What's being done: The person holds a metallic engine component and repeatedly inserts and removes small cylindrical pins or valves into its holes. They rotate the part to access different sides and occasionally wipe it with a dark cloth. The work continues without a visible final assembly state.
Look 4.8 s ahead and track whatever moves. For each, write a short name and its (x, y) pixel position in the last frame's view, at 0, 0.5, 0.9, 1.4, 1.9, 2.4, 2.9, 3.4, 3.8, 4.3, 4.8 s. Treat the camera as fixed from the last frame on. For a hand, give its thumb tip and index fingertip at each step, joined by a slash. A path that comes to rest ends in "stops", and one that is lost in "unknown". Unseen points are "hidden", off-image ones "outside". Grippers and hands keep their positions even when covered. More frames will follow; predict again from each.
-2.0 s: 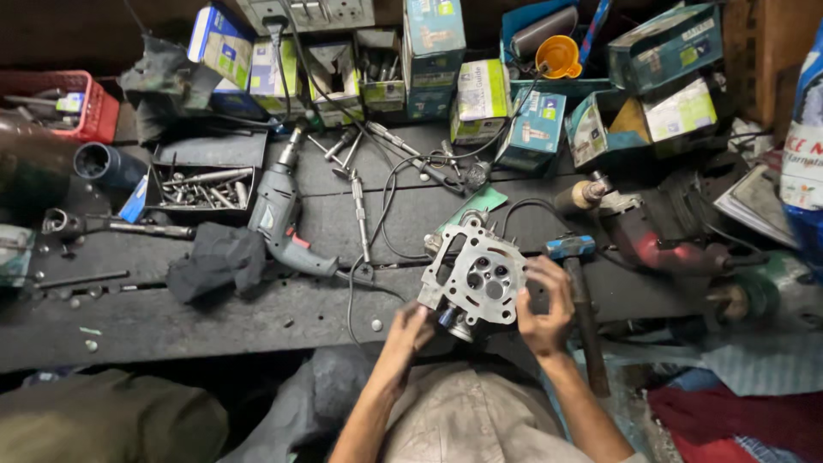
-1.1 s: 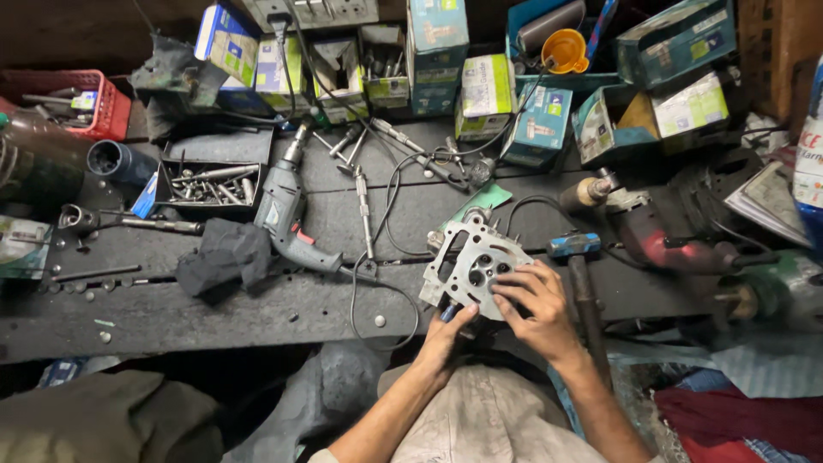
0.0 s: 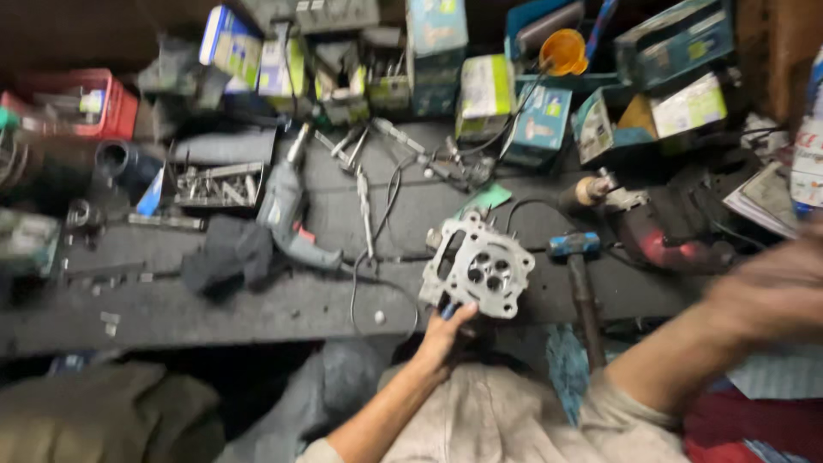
thin steel engine valve: (522, 276) (546, 268) (522, 265) (523, 264) (524, 268) (529, 271) (515, 262) (515, 261) (518, 264) (524, 268) (514, 273)
right hand: (538, 269)/(530, 244) (554, 256)/(571, 240) (515, 253)/(530, 250) (515, 265)/(526, 259) (520, 263)/(535, 260) (524, 263)/(538, 261) (510, 273)/(522, 263) (512, 267)/(523, 260) (517, 267)/(528, 259) (527, 264)/(538, 260) (523, 292)/(518, 282)

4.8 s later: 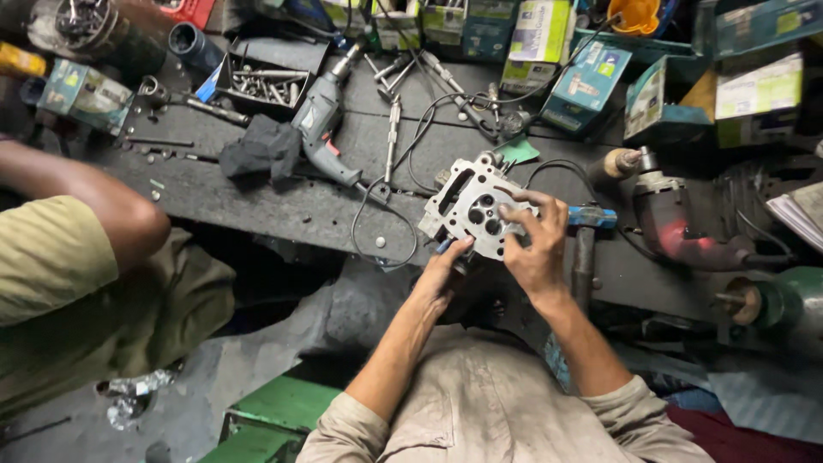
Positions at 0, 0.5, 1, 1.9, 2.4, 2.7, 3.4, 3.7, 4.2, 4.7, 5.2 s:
metal engine cylinder head: (476, 210) (472, 205) (473, 200) (481, 209) (488, 201) (494, 203) (481, 240) (470, 241) (478, 243) stops
thin steel engine valve: (505, 210) (495, 209) (494, 203) (599, 214) (592, 271) (583, 287) (575, 253) (537, 253) (513, 292) (500, 289) (495, 286)
left hand: (467, 242)/(473, 241) (462, 238)/(473, 237) (462, 235)/(470, 233) (476, 289)/(468, 268) (525, 247)/(526, 198) (529, 249)/(544, 201) (457, 270)/(452, 253) (473, 298)/(450, 258) (471, 323)/(447, 263) (470, 293)/(447, 220) (474, 284)/(449, 225)
right hand: (510, 231)/(506, 217) (492, 243)/(490, 217) (483, 239)/(486, 216) (612, 197)/(619, 176) (612, 273)/(612, 267) (600, 287)/(601, 280) (591, 253)/(592, 247) (559, 272)/(552, 269) (534, 287)/(525, 305) (503, 286)/(496, 301) (498, 283)/(492, 298)

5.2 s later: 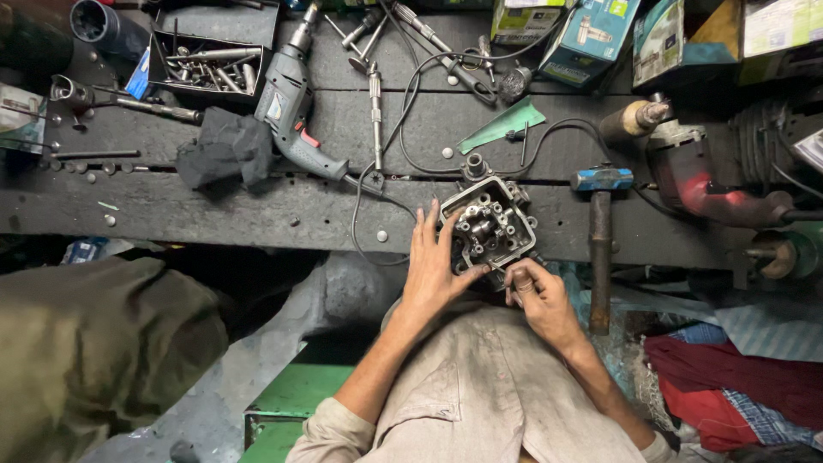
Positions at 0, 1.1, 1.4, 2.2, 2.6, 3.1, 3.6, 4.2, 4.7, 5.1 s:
thin steel engine valve: (509, 274) (491, 269) (492, 267) (483, 270) (475, 266) (477, 264) (478, 260) (468, 261) (472, 255) (477, 249)
left hand: (485, 271)/(453, 210) (479, 265)/(454, 208) (478, 268)/(455, 208) (482, 276)/(452, 207) (479, 273)/(453, 207) (474, 269)/(453, 209) (484, 280)/(459, 205) (471, 266)/(467, 207) (463, 283)/(456, 216) (476, 278)/(466, 212)
right hand: (514, 272)/(507, 284) (489, 269)/(487, 270) (490, 269)/(499, 258) (479, 272)/(484, 264) (473, 267)/(487, 260) (468, 263)/(490, 258) (476, 263)/(492, 255) (460, 262)/(485, 252) (472, 248)/(478, 254) (477, 243)/(482, 262)

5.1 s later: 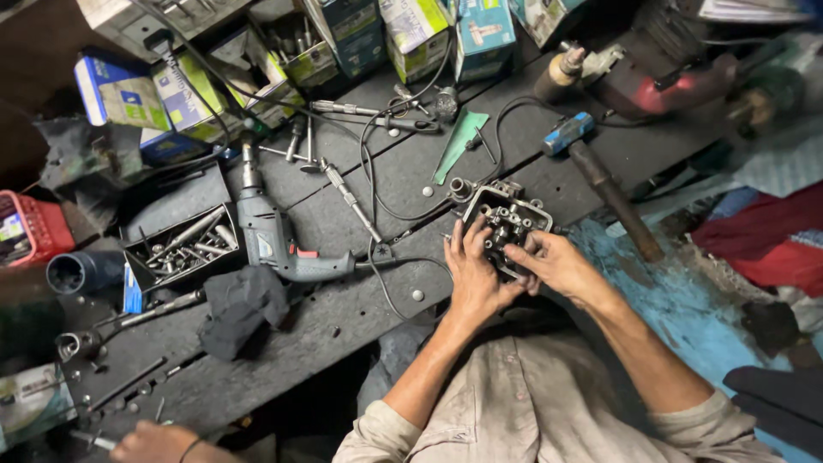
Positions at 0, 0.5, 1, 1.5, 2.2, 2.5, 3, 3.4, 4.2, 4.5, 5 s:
thin steel engine valve: (512, 253) (522, 253) (522, 242) (518, 243) (536, 251) (525, 248) (526, 245) (534, 246) (537, 247) (529, 244) (535, 248)
left hand: (526, 279)/(485, 228) (528, 269)/(487, 224) (533, 269)/(484, 218) (529, 261)/(484, 214) (534, 263)/(483, 216) (527, 267)/(483, 217) (534, 265)/(484, 215) (533, 260)/(483, 215) (533, 264)/(487, 215) (534, 267)/(486, 216) (531, 260)/(486, 213)
right hand: (510, 249)/(523, 262) (516, 255)/(523, 255) (519, 246)/(523, 240) (518, 247)/(527, 248) (529, 251)/(535, 253) (517, 250)/(524, 250) (518, 246)/(525, 247) (529, 248)/(534, 250) (523, 245)/(528, 247) (523, 246)/(528, 246) (531, 246)/(535, 248)

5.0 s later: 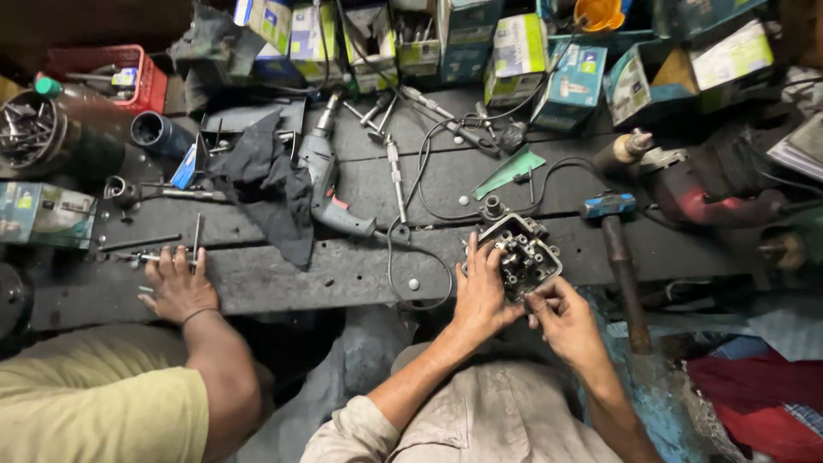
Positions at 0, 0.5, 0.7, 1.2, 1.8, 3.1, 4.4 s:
thin steel engine valve: (532, 297) (532, 293) (520, 286) (523, 289) (522, 290) (526, 292) (530, 296)

